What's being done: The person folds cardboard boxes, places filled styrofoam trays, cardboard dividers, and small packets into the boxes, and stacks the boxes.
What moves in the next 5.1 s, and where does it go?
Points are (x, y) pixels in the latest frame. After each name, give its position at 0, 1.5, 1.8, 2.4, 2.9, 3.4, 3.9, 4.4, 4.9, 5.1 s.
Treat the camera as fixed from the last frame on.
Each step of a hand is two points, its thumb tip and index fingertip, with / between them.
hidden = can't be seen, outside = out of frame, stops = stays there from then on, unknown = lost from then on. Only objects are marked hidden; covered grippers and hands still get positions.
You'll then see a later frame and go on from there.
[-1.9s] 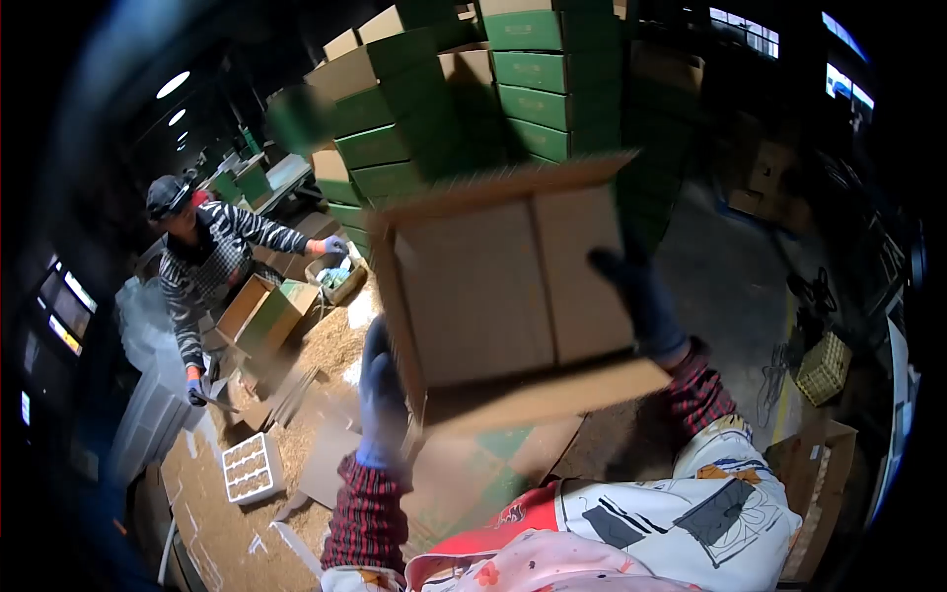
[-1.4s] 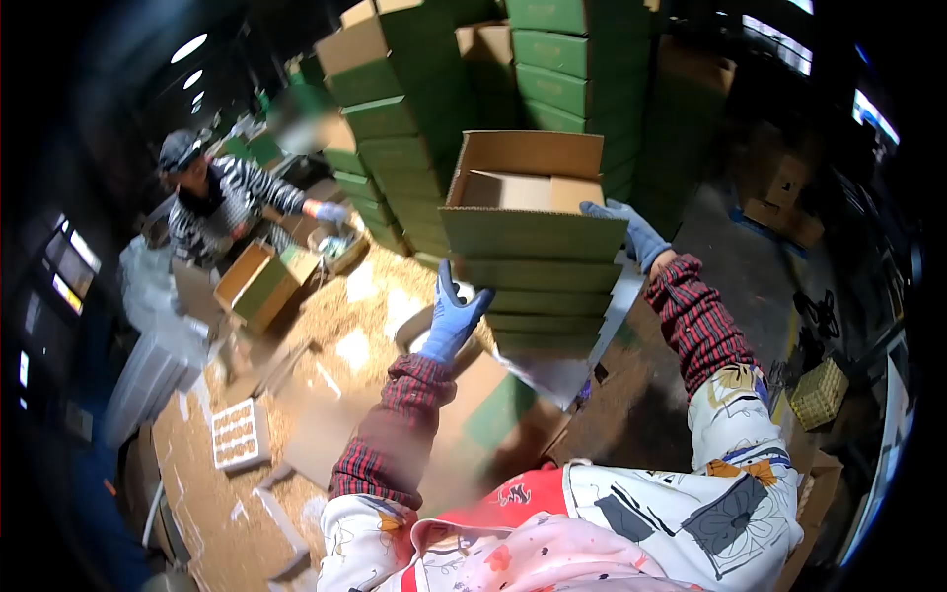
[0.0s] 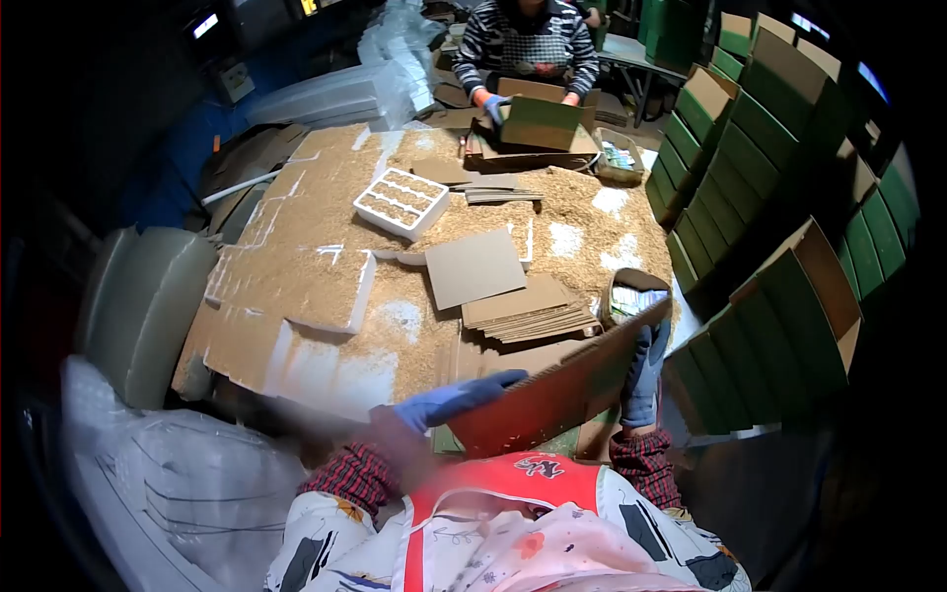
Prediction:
green cardboard box: (555, 388) (560, 378) (562, 389) (566, 383) (561, 393) (592, 397) (532, 425) (530, 384) stops
filled white styrofoam tray: (331, 292) (331, 292) (331, 292) (331, 293) (340, 289) (492, 350) (539, 362) (527, 391) stops
left hand: (499, 391)/(517, 377) (492, 431)/(526, 393) (479, 321)/(493, 308) (311, 317)/(329, 323) (330, 305)/(332, 313) (399, 366)/(414, 342) (493, 358)/(491, 329) (501, 395)/(475, 379) (436, 284)/(414, 270) (436, 278)/(414, 273)
right hand: (639, 333)/(664, 321) (639, 381)/(641, 365) (637, 359)/(638, 319) (605, 352)/(606, 346) (597, 347)/(600, 342) (599, 330)/(595, 325) (619, 320)/(587, 329) (618, 292)/(627, 294) (643, 308)/(642, 301) (652, 306)/(653, 301)

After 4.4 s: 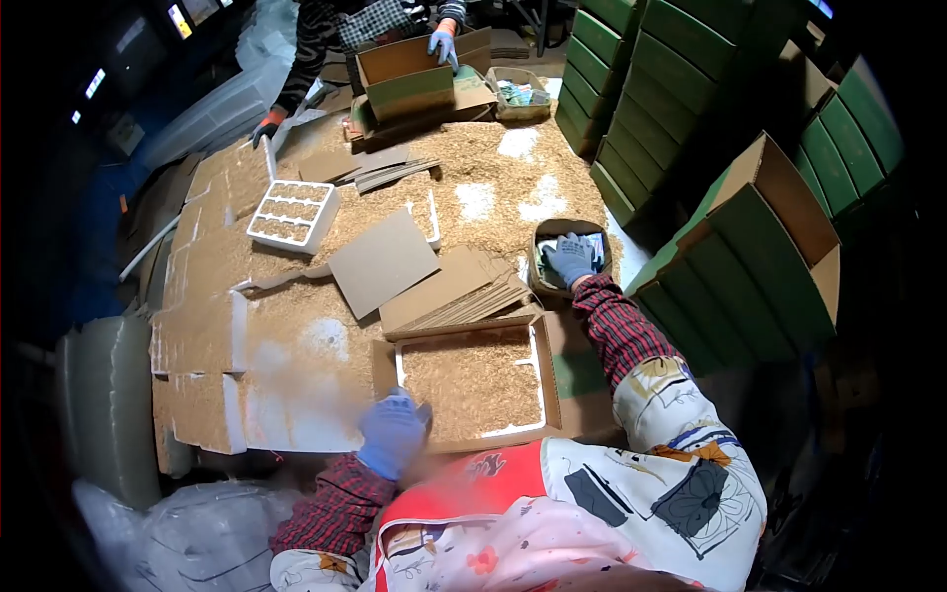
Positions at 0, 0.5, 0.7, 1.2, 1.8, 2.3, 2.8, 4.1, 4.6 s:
green cardboard box: (466, 385) (469, 385) (469, 385) (469, 385) (469, 385) (478, 375) (738, 330) (819, 219) (819, 219)
green cardboard box: hidden hidden hidden hidden hidden (592, 371) (592, 371) (592, 371) (473, 388)
cardboard divider sheet: (383, 262) (383, 262) (385, 263) (379, 253) (465, 395) (473, 379) (745, 325) hidden hidden
small printed packet: hidden (580, 252) (582, 252) (514, 302) hidden hidden hidden hidden hidden
left hand: (435, 411)/(404, 399) (347, 294)/(322, 284) (348, 284)/(326, 284) (324, 311)/(318, 291) (417, 395)/(432, 387) (412, 369)/(406, 357) (598, 272)/(619, 234) (636, 270)/(631, 251) (400, 401)/(374, 378)
right hand: (545, 248)/(556, 246) (577, 259)/(575, 250) (587, 257)/(586, 250) (540, 308)/(535, 287) (494, 414)/(502, 398) (516, 368)/(537, 348) (797, 378)/(831, 345) (726, 376)/(716, 357) (549, 374)/(568, 356)

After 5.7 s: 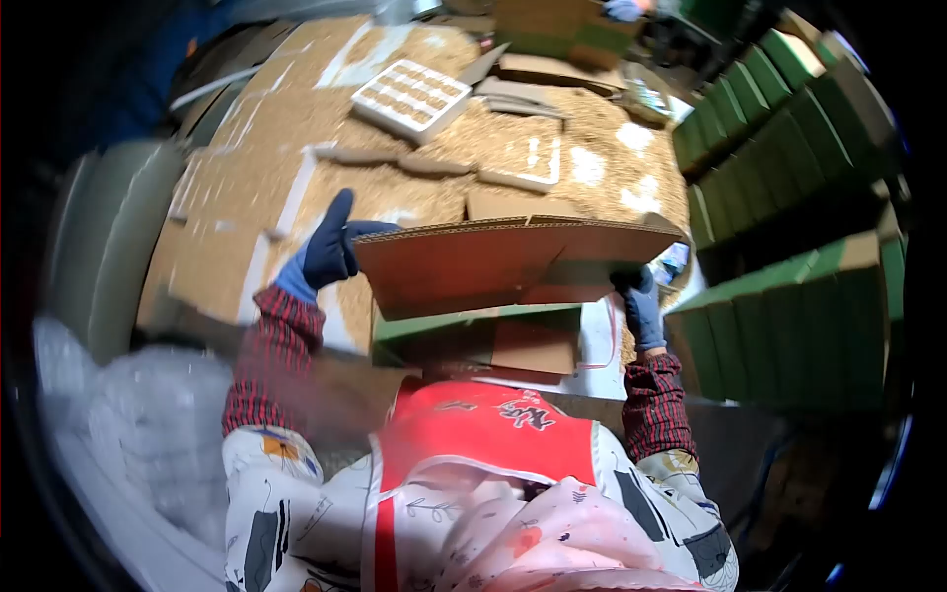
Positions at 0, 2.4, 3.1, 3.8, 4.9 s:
green cardboard box: (511, 266) (505, 318) (483, 322) (506, 323) (496, 325)
filled white styrofoam tray: (212, 274) (212, 274) (216, 266) (375, 263) (500, 317)
left hand: (348, 194)/(403, 227) (431, 293)/(430, 279) (210, 306)/(221, 304) (284, 294)/(311, 277) (448, 330)/(432, 312)
right hand: (614, 278)/(620, 263) (563, 290)/(582, 259) (548, 297)/(561, 285) (560, 283)/(558, 275) (641, 257)/(647, 250)

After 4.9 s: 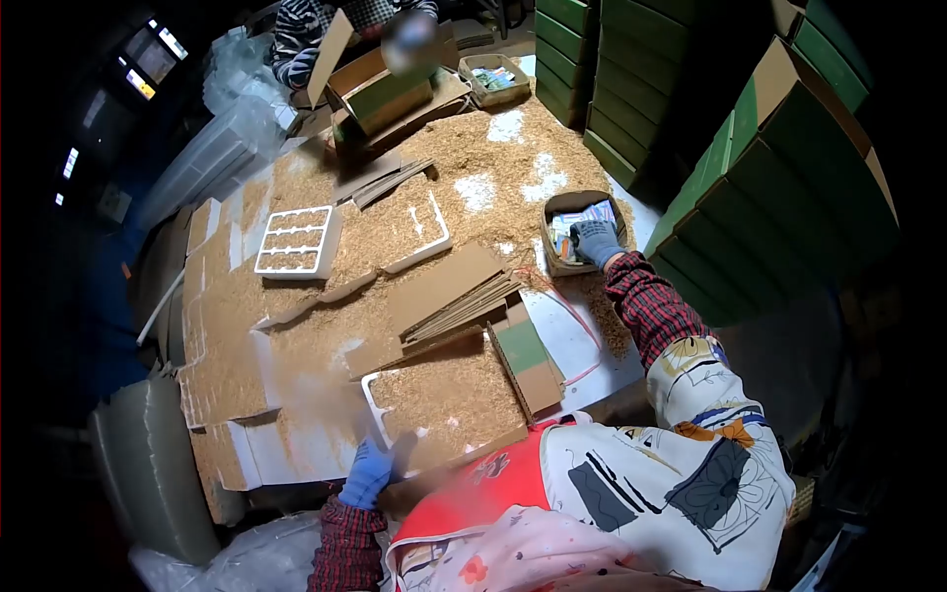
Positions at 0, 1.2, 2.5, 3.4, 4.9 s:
green cardboard box: (451, 407) (458, 387) (455, 385) hidden (847, 100)
filled white styrofoam tray: (441, 407) (460, 396) hidden hidden hidden
cardboard divider sheet: (444, 289) (441, 286) (446, 394) hidden hidden
small printed packet: (582, 229) (453, 380) hidden hidden hidden
left hand: (410, 437)/(396, 425) (415, 316)/(417, 297) (403, 398)/(421, 396) (803, 166)/(791, 111) (422, 448)/(394, 414)
right hand: (569, 243)/(572, 231) (522, 353)/(525, 327) (491, 374)/(520, 337) unknown

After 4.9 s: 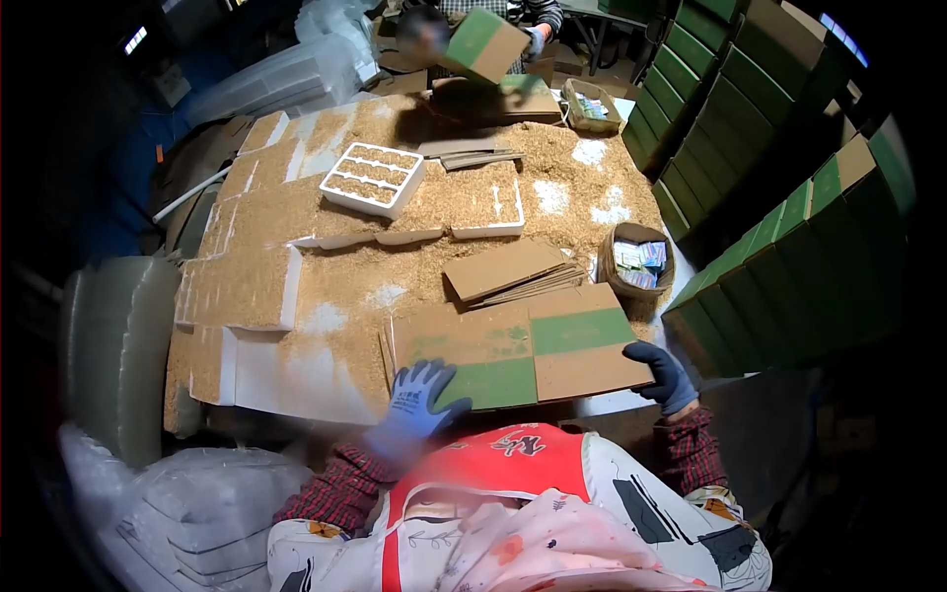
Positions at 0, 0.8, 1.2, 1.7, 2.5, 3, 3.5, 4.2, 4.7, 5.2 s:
green cardboard box: (518, 352) (538, 362) (548, 352) (516, 340) (493, 335) (493, 366) (491, 365) (489, 366) (490, 363) (544, 357)
filled white styrofoam tray: (259, 287) (259, 287) (259, 287) (259, 287) (259, 287) (259, 287) (285, 349) (302, 343) (337, 293) (467, 366)
left hand: (460, 401)/(441, 361) (466, 409)/(472, 376) (491, 403)/(503, 371) (521, 353)/(525, 314) (391, 294)/(432, 268) (313, 326)/(288, 313) (285, 391)/(281, 388) (265, 373)/(283, 361) (298, 323)/(316, 315) (375, 381)/(389, 360)
right hand: (630, 383)/(629, 353) (608, 299)/(612, 289) (599, 295)/(614, 280) (564, 347)/(558, 319) (601, 334)/(599, 288) (551, 315)/(552, 309) (552, 317)/(556, 308) (549, 315)/(554, 314) (542, 316)/(549, 304) (549, 300)/(536, 297)

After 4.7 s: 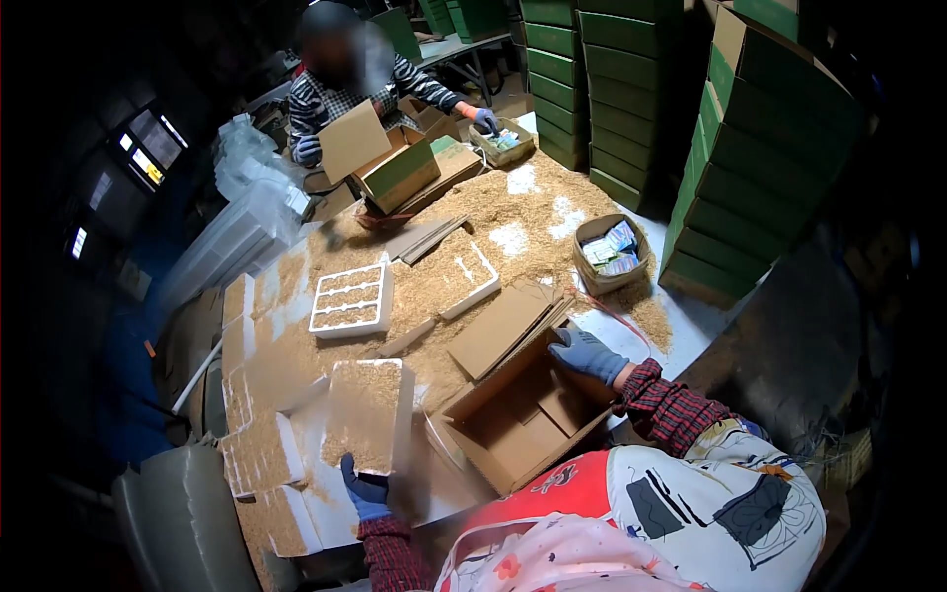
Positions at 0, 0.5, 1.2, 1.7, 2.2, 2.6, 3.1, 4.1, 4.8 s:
green cardboard box: (525, 411) (568, 382) (544, 396) (544, 396) (544, 396) (544, 396) (544, 396) (530, 397) (552, 370)
filled white styrofoam tray: (367, 416) (505, 425) (532, 412) (535, 407) (545, 397) (544, 397) (536, 409) (536, 403) hidden
cardboard divider sheet: (499, 329) (499, 329) (499, 329) (499, 329) (499, 329) (499, 329) (499, 329) (504, 319) (525, 374)
small printed packet: hidden hidden hidden hidden hidden (600, 259) (599, 250) (542, 384) hidden
left hand: (346, 455)/(359, 442) (432, 474)/(435, 452) (484, 437)/(462, 430) (499, 434)/(462, 423) (565, 436)/(546, 384) (572, 432)/(553, 385) (586, 415)/(566, 370) (500, 357)/(488, 333) (504, 443)/(523, 417)
right hand: (550, 349)/(551, 334) (548, 332)/(537, 334) (580, 256)/(584, 251) (605, 240)/(607, 241) (614, 242)/(609, 237) (597, 256)/(600, 252) (607, 249)/(605, 240) (579, 379)/(580, 335) (593, 341)/(589, 319)

